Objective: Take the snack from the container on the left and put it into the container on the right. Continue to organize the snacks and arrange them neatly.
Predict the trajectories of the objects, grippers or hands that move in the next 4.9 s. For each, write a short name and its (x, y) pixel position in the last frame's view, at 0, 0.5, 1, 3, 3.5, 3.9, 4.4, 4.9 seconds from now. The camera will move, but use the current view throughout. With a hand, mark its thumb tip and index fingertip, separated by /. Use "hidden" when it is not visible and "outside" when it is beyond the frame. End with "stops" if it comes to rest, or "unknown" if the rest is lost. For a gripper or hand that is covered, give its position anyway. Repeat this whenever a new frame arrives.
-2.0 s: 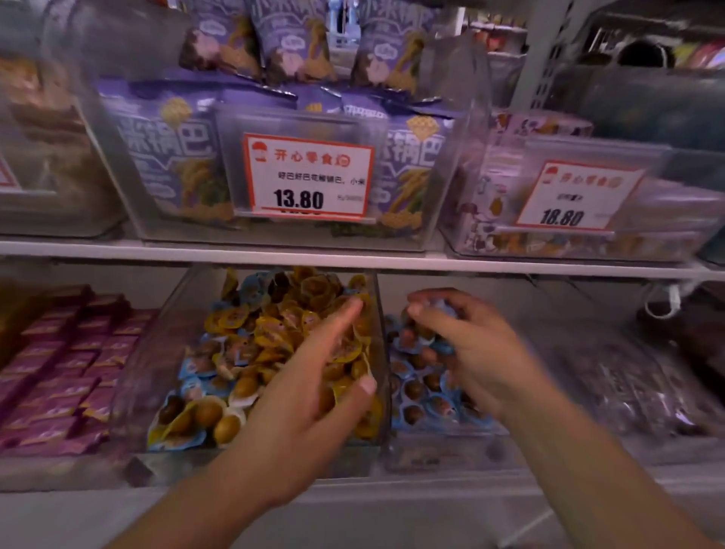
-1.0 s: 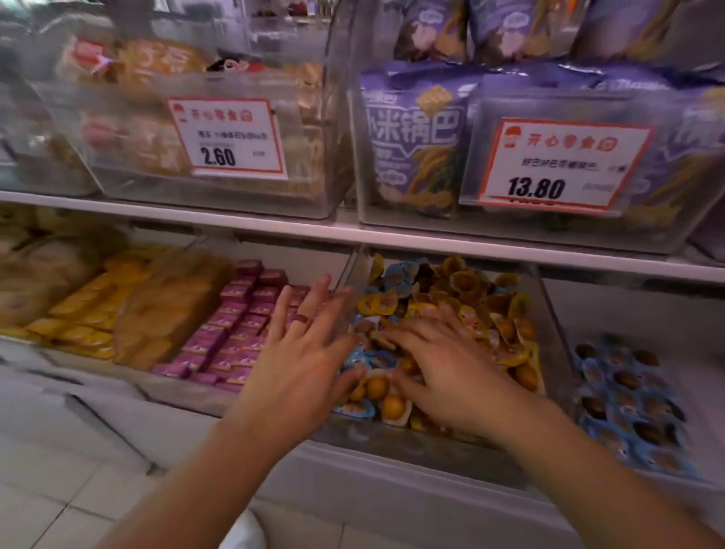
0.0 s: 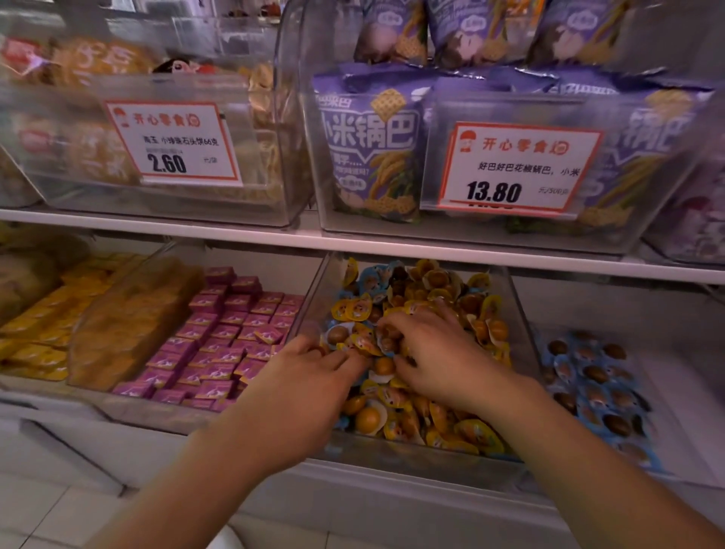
bunch of blue snack cups: hidden (313, 311) (270, 340) (597, 388) hidden hidden hidden hidden
left hand: (334, 406)/(358, 374) (314, 318)/(331, 290) (266, 313)/(292, 304) (631, 423)/(580, 311) (440, 368)/(448, 351) (239, 382)/(256, 345) (238, 352)/(249, 330) (225, 355)/(239, 338)
right hand: (395, 358)/(376, 327) (369, 341)/(361, 325) (334, 384)/(319, 346) (584, 306)/(541, 335) (663, 353)/(651, 370) (392, 376)/(376, 356) (360, 378)/(353, 372) (303, 399)/(317, 342)

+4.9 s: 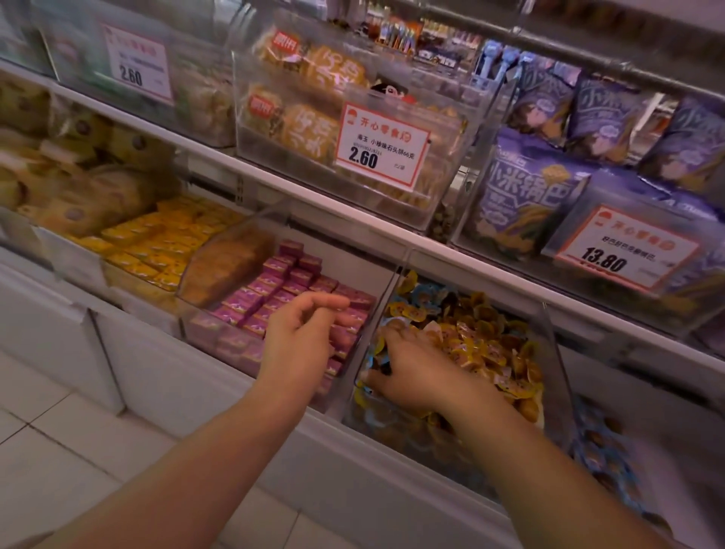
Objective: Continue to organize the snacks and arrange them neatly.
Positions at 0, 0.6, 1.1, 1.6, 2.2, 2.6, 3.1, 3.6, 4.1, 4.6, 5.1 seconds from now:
bunch of blue snack cups: hidden (383, 357) (388, 358) (440, 353) (381, 355) (345, 377) (357, 372) (503, 376) (611, 415) hidden hidden
left hand: (328, 315)/(347, 305) (330, 320)/(350, 316) (339, 323)/(360, 320) (390, 346)/(417, 350) (380, 330)/(402, 331) (362, 323)/(374, 326) (373, 323)/(386, 325) (487, 344)/(510, 339) (552, 407)/(552, 365) (439, 353)/(440, 352) (374, 327)/(380, 309)
right hand: (361, 374)/(377, 332) (370, 358)/(389, 342) (376, 373)/(383, 349) (438, 342)/(437, 336) (402, 332)/(382, 306) (404, 372)/(410, 348) (434, 330)/(434, 331) (499, 359)/(460, 353) (607, 381)/(609, 392) (620, 381)/(608, 373) (374, 350)/(384, 316)

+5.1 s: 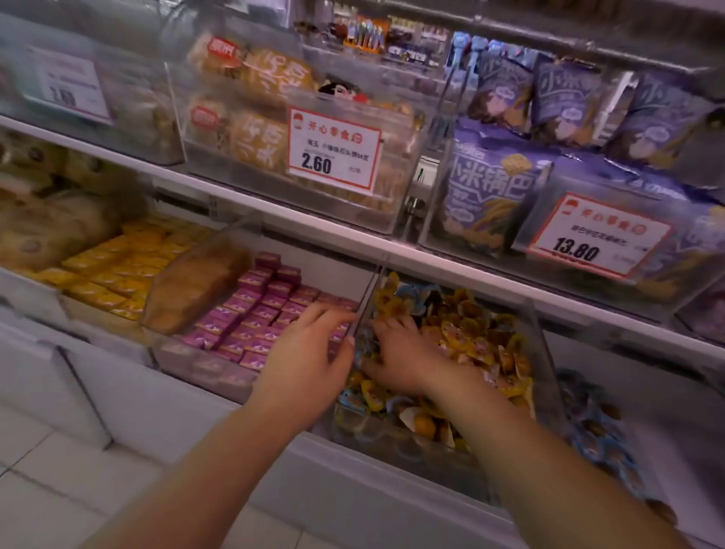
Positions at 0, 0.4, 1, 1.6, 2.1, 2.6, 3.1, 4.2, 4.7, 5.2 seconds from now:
bunch of blue snack cups: hidden hidden hidden (410, 302) (548, 354) (622, 416) hidden hidden hidden hidden
bunch of blue snack cups: hidden hidden hidden hidden hidden hidden (417, 351) hidden hidden (371, 351)
left hand: (350, 337)/(356, 318) (343, 337)/(352, 319) (347, 340)/(356, 317) (357, 326)/(371, 315) (444, 372)/(450, 342) (410, 380)/(418, 368) (410, 326)/(432, 324) (367, 448)/(353, 395) (372, 403)/(366, 399) (355, 345)/(354, 364)
right hand: (358, 360)/(366, 322) (384, 351)/(382, 345) (346, 377)/(363, 338) (404, 315)/(409, 293) (552, 350)/(527, 342) (626, 414)/(612, 425) (515, 367)/(495, 357) (367, 399)/(353, 393) (364, 432)/(371, 420) (370, 391)/(375, 396)

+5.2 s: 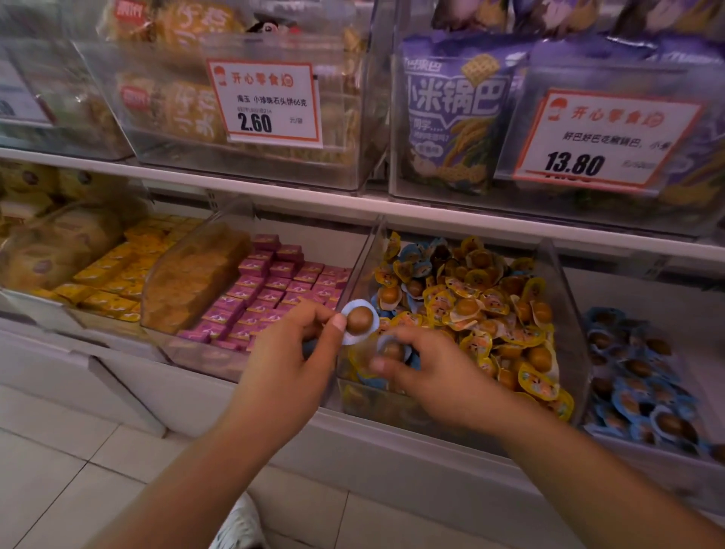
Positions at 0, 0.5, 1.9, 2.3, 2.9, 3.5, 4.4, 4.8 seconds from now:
bunch of blue snack cups: (359, 321) (514, 325) hidden hidden hidden hidden hidden hidden
bunch of blue snack cups: hidden hidden hidden hidden hidden hidden (442, 347) (422, 341)
left hand: (341, 317)/(342, 337) (498, 321)/(515, 294) (359, 307)/(368, 276) (356, 311)/(365, 285) (380, 316)/(397, 294) (439, 319)/(430, 328) (469, 362)/(456, 305) (442, 343)/(445, 312)
right hand: (369, 362)/(375, 366) (518, 289)/(468, 292) (396, 289)/(392, 248) (385, 301)/(381, 271) (432, 335)/(403, 311) (480, 349)/(471, 302) (478, 326)/(472, 307) (513, 281)/(501, 264)

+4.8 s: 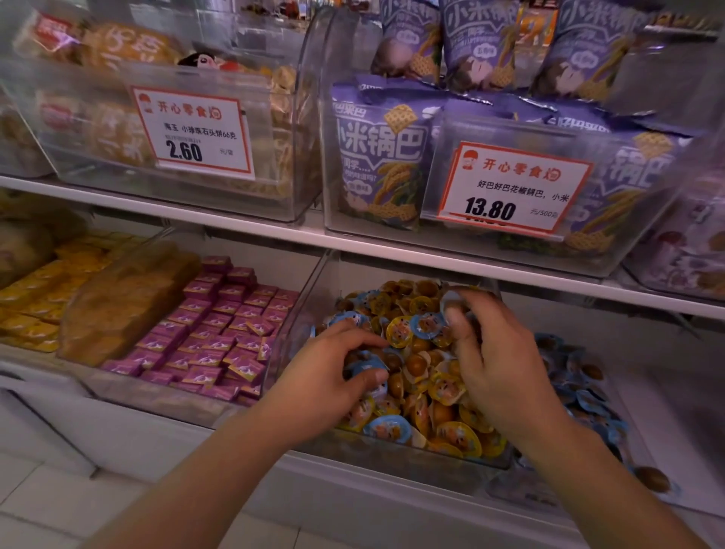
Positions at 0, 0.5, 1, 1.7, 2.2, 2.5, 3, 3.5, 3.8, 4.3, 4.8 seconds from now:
bunch of blue snack cups: (365, 371) (381, 343) (434, 350) (458, 358) (549, 370) hidden hidden hidden hidden hidden hidden
bunch of blue snack cups: (387, 429) (387, 429) (387, 429) (387, 429) (381, 422) (335, 335) (352, 332) (366, 330) (369, 339) (414, 324) (540, 351)
left hand: (385, 374)/(389, 341) (398, 335)/(395, 306) (394, 354)/(406, 314) (456, 383)/(453, 320) (412, 435)/(399, 415) (349, 323)/(357, 321) (389, 325)/(367, 318) (356, 334)/(366, 323) (378, 354)/(370, 329) (391, 300)/(405, 293) (492, 362)/(487, 293)
right hand: (449, 313)/(440, 295) (400, 302)/(352, 330) (417, 335)/(417, 312) (433, 336)/(438, 331) (549, 334)/(526, 352) (532, 316)/(512, 308) (416, 323)/(415, 307) (384, 344)/(383, 330) (382, 326)/(385, 328) (435, 315)/(417, 309) (521, 325)/(503, 330)

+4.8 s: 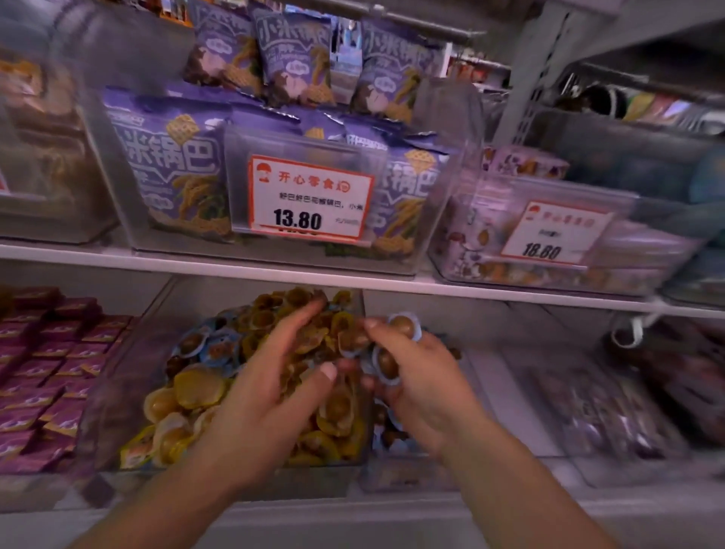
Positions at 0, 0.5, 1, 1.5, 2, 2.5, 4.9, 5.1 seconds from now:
bunch of blue snack cups: hidden hidden hidden hidden (257, 378) (254, 373) (405, 325) hidden
left hand: (331, 366)/(325, 300) (254, 384)/(266, 350) (258, 392)/(265, 356) (228, 398)/(228, 399) (259, 384)/(257, 351) (266, 388)/(258, 371) (357, 367)/(361, 311) (313, 360)/(330, 350)
right hand: (367, 326)/(355, 331) (458, 319)/(443, 317) (277, 382)/(256, 354) (278, 360)/(261, 326) (286, 377)/(287, 363) (281, 390)/(279, 370) (367, 325)/(372, 312) (448, 323)/(461, 303)

